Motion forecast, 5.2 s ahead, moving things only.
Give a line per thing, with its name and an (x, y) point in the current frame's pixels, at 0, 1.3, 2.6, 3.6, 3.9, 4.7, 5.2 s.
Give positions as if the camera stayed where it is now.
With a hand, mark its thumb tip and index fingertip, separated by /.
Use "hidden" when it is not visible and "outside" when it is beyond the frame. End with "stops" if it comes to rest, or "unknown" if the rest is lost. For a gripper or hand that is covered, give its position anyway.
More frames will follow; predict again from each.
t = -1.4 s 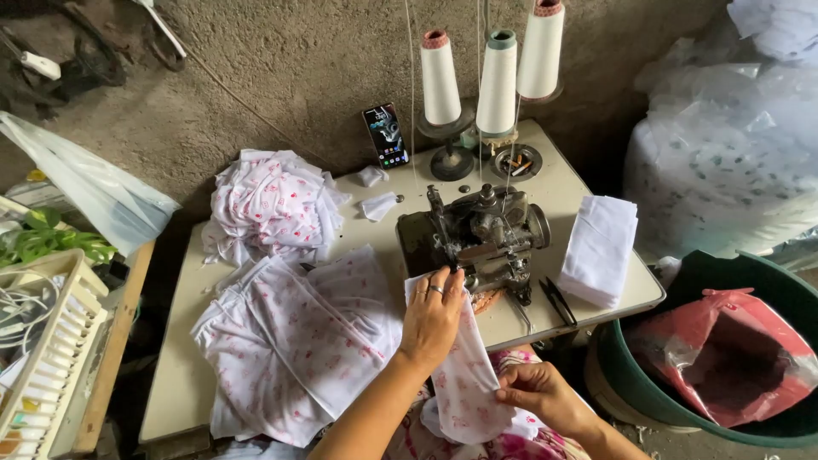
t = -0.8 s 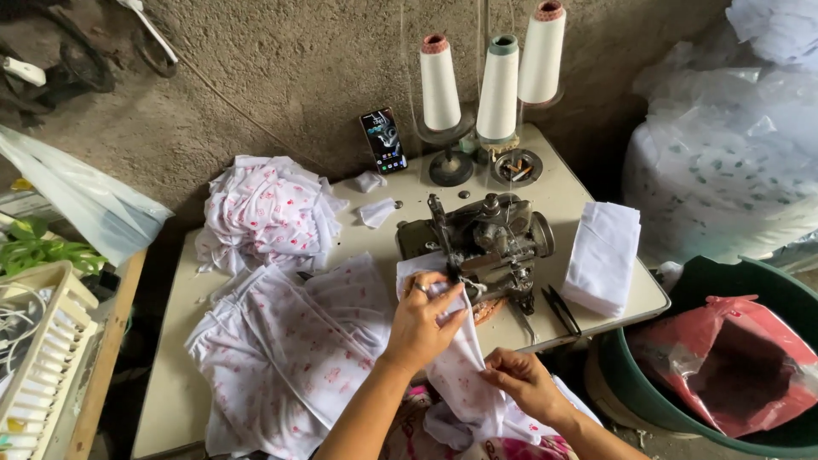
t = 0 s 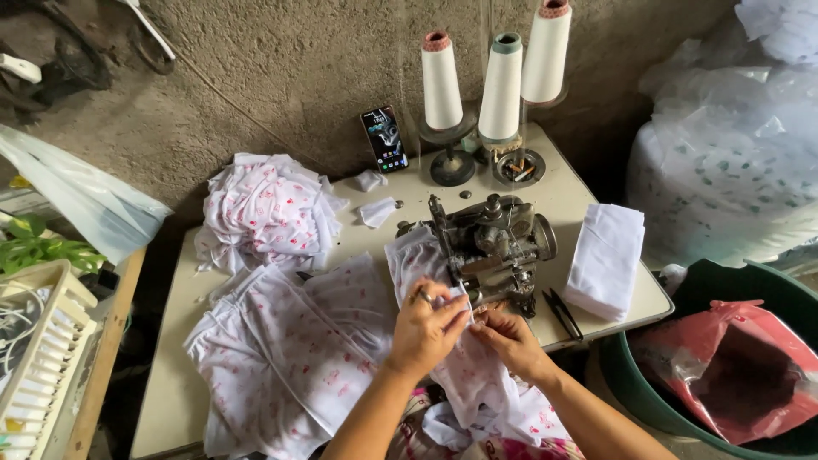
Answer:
white baby pants with pink print: (454, 339) (430, 304) (455, 334) (445, 338) (449, 344) (453, 342) (466, 339)
left hand: (473, 314)/(466, 299) (323, 301)/(306, 291) (543, 450)/(545, 439) (401, 333)/(395, 328) (411, 317)/(409, 323) (419, 312)/(409, 319) (483, 323)/(469, 302)
right hand: (475, 327)/(464, 333) (561, 370)/(549, 362) (543, 436)/(536, 431) (511, 431)/(507, 428) (519, 429)/(516, 431) (526, 441)/(519, 441) (559, 430)/(554, 437)

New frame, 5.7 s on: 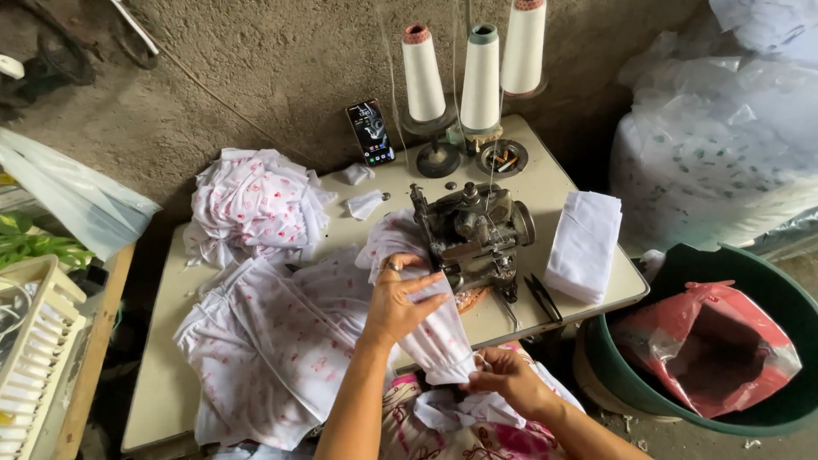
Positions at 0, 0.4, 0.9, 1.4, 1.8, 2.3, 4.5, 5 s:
white baby pants with pink print: (422, 300) (407, 280) (409, 271) (400, 254) (391, 240) (365, 296) outside outside
left hand: (445, 297)/(440, 278) (446, 300)/(442, 279) (412, 255)/(403, 239) (377, 212)/(383, 220) (359, 200)/(360, 202) (344, 289)/(333, 272) unknown
right hand: (468, 376)/(477, 378) (452, 356)/(461, 359) (455, 326)/(467, 324) (447, 298)/(437, 284) (441, 290)/(435, 280) (438, 304)/(444, 303) (403, 443)/(401, 446) (406, 428)/(408, 428)

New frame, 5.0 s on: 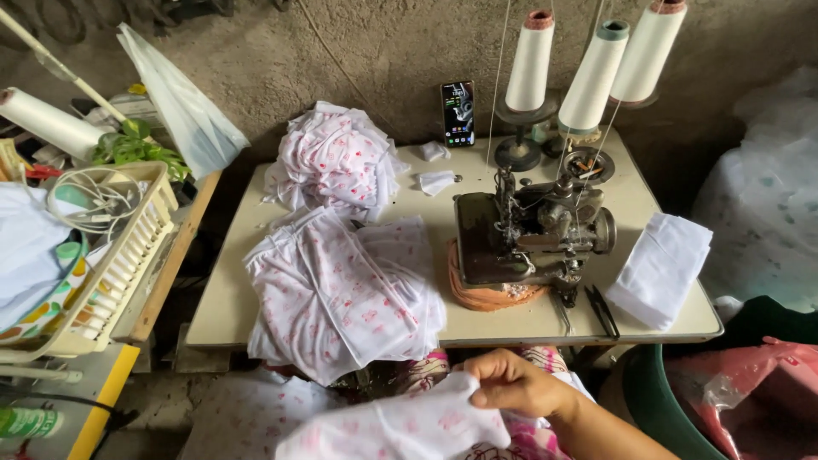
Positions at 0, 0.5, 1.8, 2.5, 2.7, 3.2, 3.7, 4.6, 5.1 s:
white baby pants with pink print: (396, 428) hidden (327, 293) (366, 315) stops
white baby pants with pink print: (552, 402) (552, 402) (552, 402) (564, 402) (559, 380) (570, 406) (478, 427) (573, 415) outside
left hand: (495, 416)/(498, 429) (306, 425)/(280, 399) (335, 380)/(301, 376) (525, 395)/(518, 389) (500, 389)/(496, 382) (490, 328)/(487, 315) (487, 349)/(488, 330) (423, 306)/(411, 307) (551, 373)/(593, 374)
right hand: (473, 401)/(473, 404) (484, 370)/(466, 324) (425, 354)/(409, 326) (592, 405)/(606, 416) (580, 354)/(583, 362) (505, 323)/(499, 326) (491, 329)/(486, 323) (580, 308)/(566, 284) (552, 298)/(520, 296)

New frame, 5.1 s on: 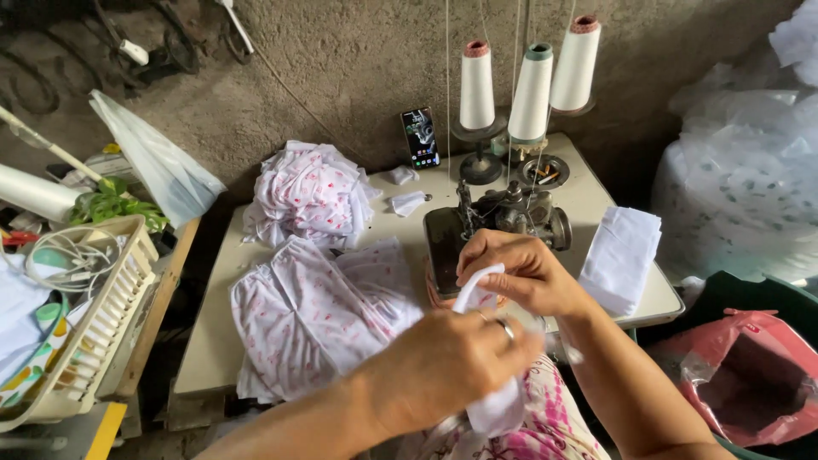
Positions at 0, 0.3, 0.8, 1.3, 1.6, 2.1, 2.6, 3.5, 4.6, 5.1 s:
white baby pants with pink print: (492, 377) (468, 347) (418, 305) (418, 318) (425, 314) (449, 324) (477, 335) (489, 332) (474, 303) (470, 290)
left hand: (494, 348)/(524, 341) (479, 290)/(462, 262) (411, 245)/(417, 231) (368, 253)/(366, 253) (365, 263)/(362, 258) (452, 250)/(457, 250) (472, 288)/(474, 260) (481, 282)/(485, 255) (487, 278)/(483, 266) (485, 279)/(461, 241)
right hand: (484, 281)/(462, 284) (471, 265)/(468, 265) (448, 321)/(452, 311) (465, 323)/(465, 317) (467, 327)/(467, 324) (476, 372)/(472, 371) (499, 389)/(500, 385) (510, 368)/(510, 369) (491, 323)/(490, 322) (480, 292)/(481, 292)

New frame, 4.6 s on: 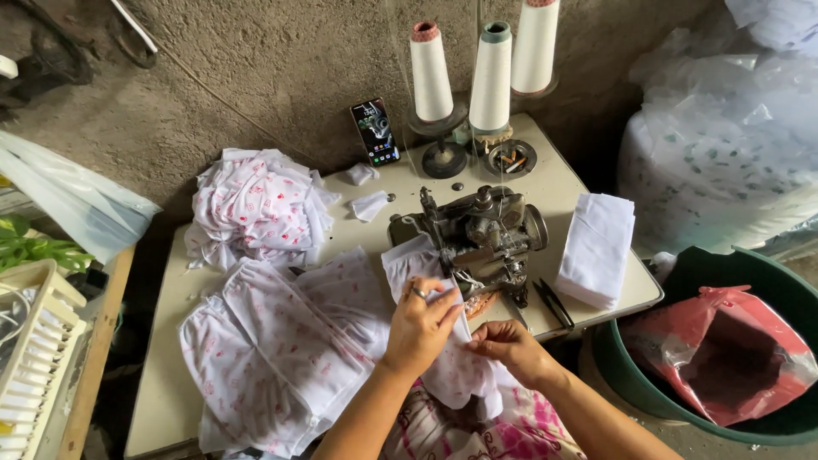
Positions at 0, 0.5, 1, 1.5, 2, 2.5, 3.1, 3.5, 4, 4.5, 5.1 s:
white baby pants with pink print: (450, 339) (445, 325) (446, 313) (429, 308) (432, 308) (435, 314) (440, 322) (450, 331) (452, 324) (448, 323) (443, 327)
left hand: (462, 305)/(456, 292) (460, 304)/(429, 265) (449, 284)/(394, 254) (316, 308)/(305, 286) (498, 394)/(497, 387) (505, 409)/(509, 407) (465, 391)/(461, 386) (475, 409)/(463, 406) (536, 431)/(539, 417) (511, 425)/(486, 459) (404, 301)/(383, 296)
right hand: (471, 346)/(470, 347) (456, 317)/(457, 317) (492, 379)/(498, 383) (529, 386)/(524, 372) (526, 383)/(497, 370) (520, 413)/(507, 383) (500, 393)/(499, 379) (511, 390)/(505, 381) (530, 420)/(534, 427) (536, 407)/(545, 411) (504, 410)/(507, 413)

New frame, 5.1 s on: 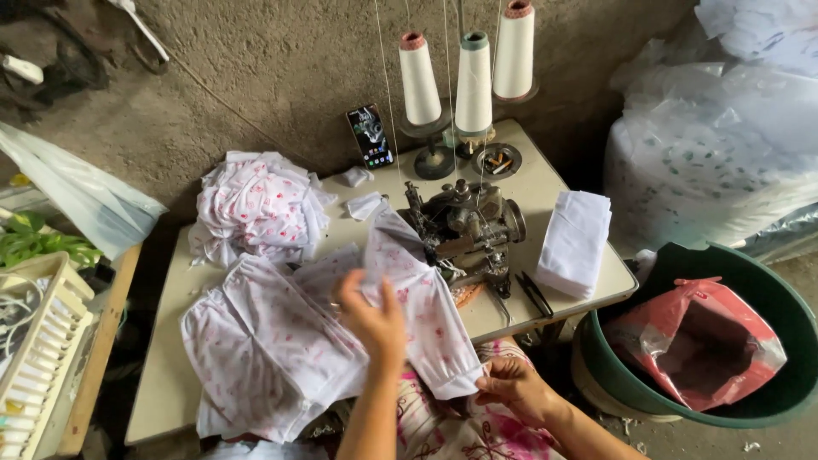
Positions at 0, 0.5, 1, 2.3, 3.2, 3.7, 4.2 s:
white baby pants with pink print: (422, 307) (427, 308) (414, 286) (404, 260) (402, 311) (458, 316) (474, 347)
left hand: (380, 273)/(360, 268) (443, 285)/(438, 269) (441, 292)/(435, 272) (392, 221)/(390, 222) (371, 313)/(366, 301) (459, 331)/(454, 339) (453, 383)/(455, 369)
right hand: (476, 381)/(479, 385) (474, 386)/(472, 386) (450, 356)/(450, 356) (434, 282)/(427, 278) (436, 292)/(429, 301) (473, 270)/(467, 272) (479, 322)/(477, 325)

